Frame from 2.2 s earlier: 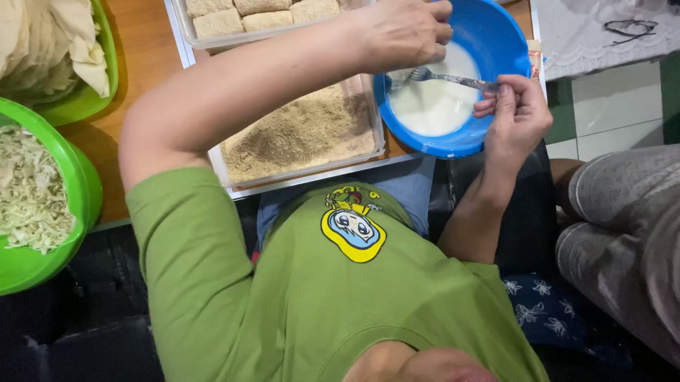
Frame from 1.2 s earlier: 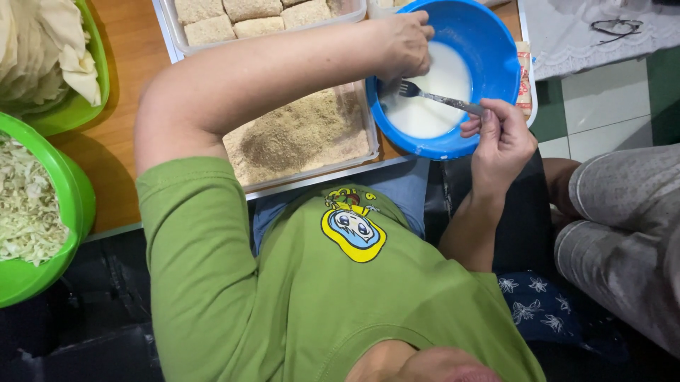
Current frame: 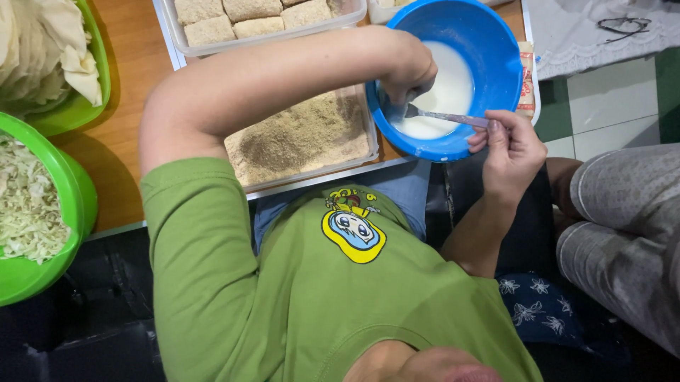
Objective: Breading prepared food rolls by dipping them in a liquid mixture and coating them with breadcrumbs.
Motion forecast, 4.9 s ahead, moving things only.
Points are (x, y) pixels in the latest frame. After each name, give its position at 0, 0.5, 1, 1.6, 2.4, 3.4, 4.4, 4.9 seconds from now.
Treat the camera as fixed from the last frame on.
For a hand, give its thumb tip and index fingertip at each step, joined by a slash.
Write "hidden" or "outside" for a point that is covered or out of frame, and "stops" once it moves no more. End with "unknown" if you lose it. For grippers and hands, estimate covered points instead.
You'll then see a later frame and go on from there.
metal fork: (453, 118) (461, 105) (462, 105) (468, 108) (468, 93) (480, 86) (464, 109) (474, 114)
pale wrapped food roll: (402, 101) (400, 98) (395, 95) (403, 102) (417, 76) (423, 76) (409, 81) (414, 91)
left hand: (395, 109)/(401, 98) (405, 95)/(413, 83) (400, 94)/(409, 84) (409, 100)/(420, 95) (426, 51)/(431, 46) (430, 71)/(432, 55) (420, 69)/(418, 66) (412, 80)/(414, 78)
right hand: (494, 118)/(490, 112) (512, 112)/(507, 105) (515, 112)/(512, 105) (512, 113)/(508, 107) (524, 95)/(520, 92) (537, 80)/(529, 80) (524, 98)/(516, 95) (534, 120)/(527, 115)

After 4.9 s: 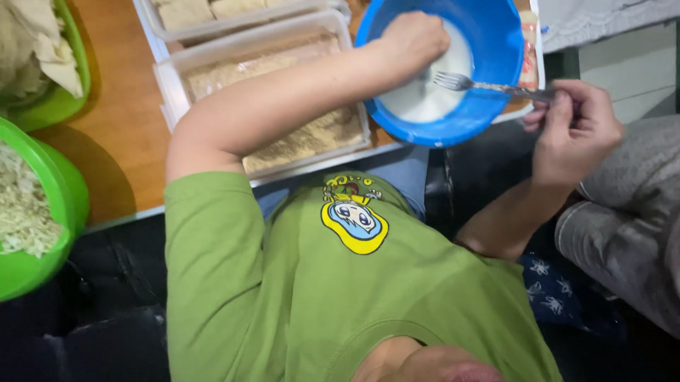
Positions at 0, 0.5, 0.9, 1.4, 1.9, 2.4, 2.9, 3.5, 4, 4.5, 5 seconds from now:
metal fork: (496, 88) (520, 90) (521, 93) (514, 93) (525, 87) (529, 85) (511, 92) (491, 76) (501, 64) (504, 69) (464, 105)
pale wrapped food roll: (428, 63) (435, 75) (440, 85) (442, 94) (468, 77) (470, 67) (464, 70) (359, 77) (281, 128) (282, 131) (279, 143)
left hand: (425, 51)/(427, 49) (451, 80)/(448, 82) (441, 82)/(447, 65) (445, 92)/(449, 73) (468, 66)/(472, 62) (464, 66)/(470, 52) (458, 73)/(467, 59) (351, 83)/(363, 60) (280, 131)/(278, 113) (276, 135)/(266, 111) (276, 178)/(251, 115)
right hand: (563, 93)/(555, 88) (583, 97)/(576, 92) (591, 100)/(580, 92) (582, 102)/(572, 99) (591, 97)/(583, 92) (596, 89)/(584, 83) (560, 81)/(550, 84) (553, 72)/(549, 69) (560, 60)/(558, 56) (568, 87)/(568, 76) (327, 153)/(316, 117)

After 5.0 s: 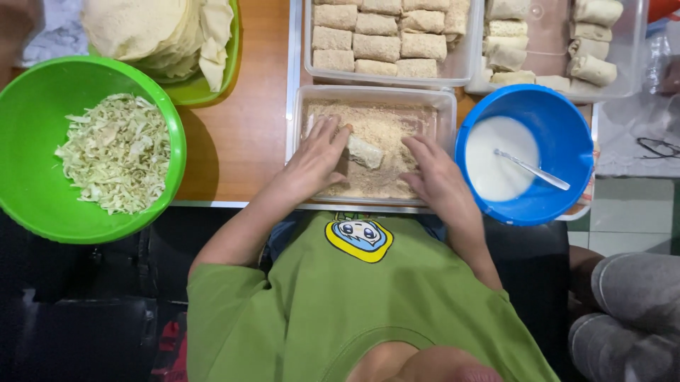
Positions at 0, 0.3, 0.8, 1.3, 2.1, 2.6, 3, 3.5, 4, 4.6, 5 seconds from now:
left hand: (343, 182)/(347, 124) (335, 187)/(342, 128) (325, 166)/(328, 149) (343, 167)/(357, 122) (370, 153)/(367, 126) (360, 167)/(354, 133) (336, 179)/(337, 144) (356, 148)/(359, 135) (342, 176)/(346, 129) (332, 159)/(335, 146) (343, 158)/(362, 128)
right hand: (405, 173)/(408, 142) (386, 189)/(387, 134) (399, 165)/(404, 158) (369, 181)/(372, 130) (393, 152)/(393, 144) (392, 167)/(399, 149) (386, 187)/(399, 165) (374, 157)/(375, 144) (385, 178)/(392, 147) (392, 167)/(396, 160) (366, 180)/(369, 132)

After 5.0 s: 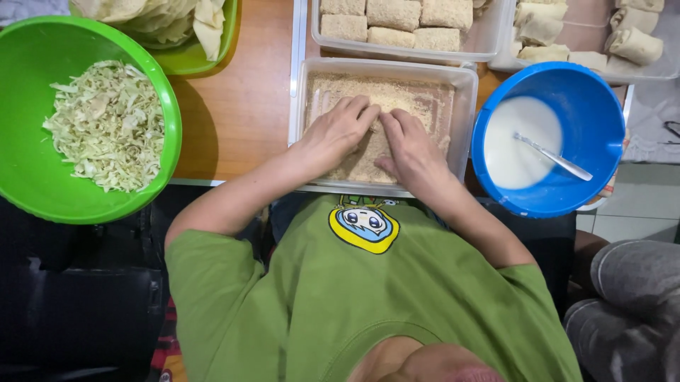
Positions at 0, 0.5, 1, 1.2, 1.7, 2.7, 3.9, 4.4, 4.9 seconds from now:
left hand: (353, 139)/(374, 107) (374, 137)/(371, 117) (347, 159)/(341, 119) (337, 152)/(342, 128) (363, 127)/(369, 96) (336, 153)/(344, 132) (343, 155)/(368, 98) (340, 131)/(343, 116) (357, 130)/(369, 108)
right hand: (377, 164)/(382, 112) (385, 147)/(392, 116) (383, 178)/(374, 146) (390, 166)/(384, 158) (392, 130)/(391, 103) (391, 168)/(387, 157) (387, 180)/(368, 164) (394, 142)/(392, 135) (383, 148)/(380, 99)

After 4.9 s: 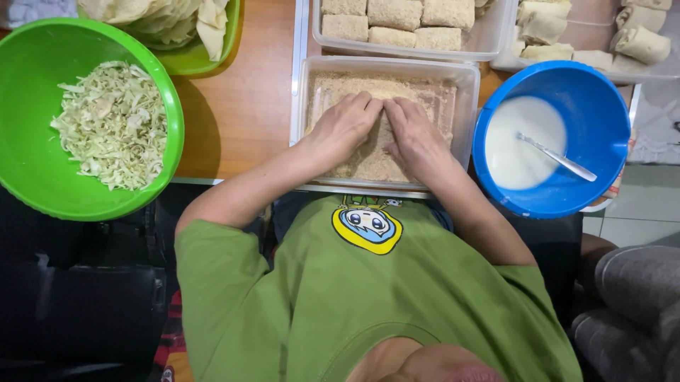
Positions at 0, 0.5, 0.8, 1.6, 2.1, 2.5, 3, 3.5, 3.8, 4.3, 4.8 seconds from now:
left hand: (362, 129)/(375, 107) (376, 131)/(370, 116) (374, 132)/(356, 108) (355, 122)/(362, 97) (371, 139)/(381, 109) (345, 146)/(356, 102) (349, 131)/(353, 105) (359, 123)/(376, 93) (363, 130)/(371, 104) (352, 139)/(354, 109) (354, 125)/(360, 107)
right hand: (388, 147)/(386, 99) (388, 144)/(392, 120) (404, 157)/(416, 136) (386, 130)/(385, 120) (394, 163)/(404, 108) (382, 170)/(390, 138) (379, 155)/(374, 144) (389, 140)/(389, 87) (388, 140)/(391, 112) (405, 150)/(421, 127) (405, 138)/(407, 131)

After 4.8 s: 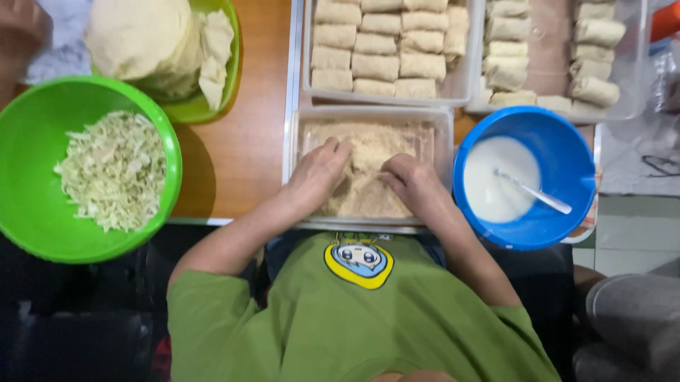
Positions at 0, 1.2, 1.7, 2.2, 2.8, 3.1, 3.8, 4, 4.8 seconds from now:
pale wrapped food roll: (368, 156) (370, 170) (368, 164) (370, 159) (366, 161) (370, 162) (373, 160) (373, 158) (368, 158)
left hand: (339, 171)/(344, 156) (357, 187)/(360, 160) (357, 170)/(354, 158) (360, 155)/(347, 146) (339, 182)/(338, 162) (358, 171)/(362, 144) (367, 167)/(352, 150) (366, 167)/(352, 149) (356, 178)/(350, 150)
right hand: (387, 181)/(388, 175) (377, 187)/(372, 161) (368, 173)/(376, 156) (393, 163)/(394, 153) (370, 189)/(372, 184) (375, 181)/(375, 151) (385, 183)/(392, 167) (370, 207)/(360, 196) (384, 179)/(375, 146)

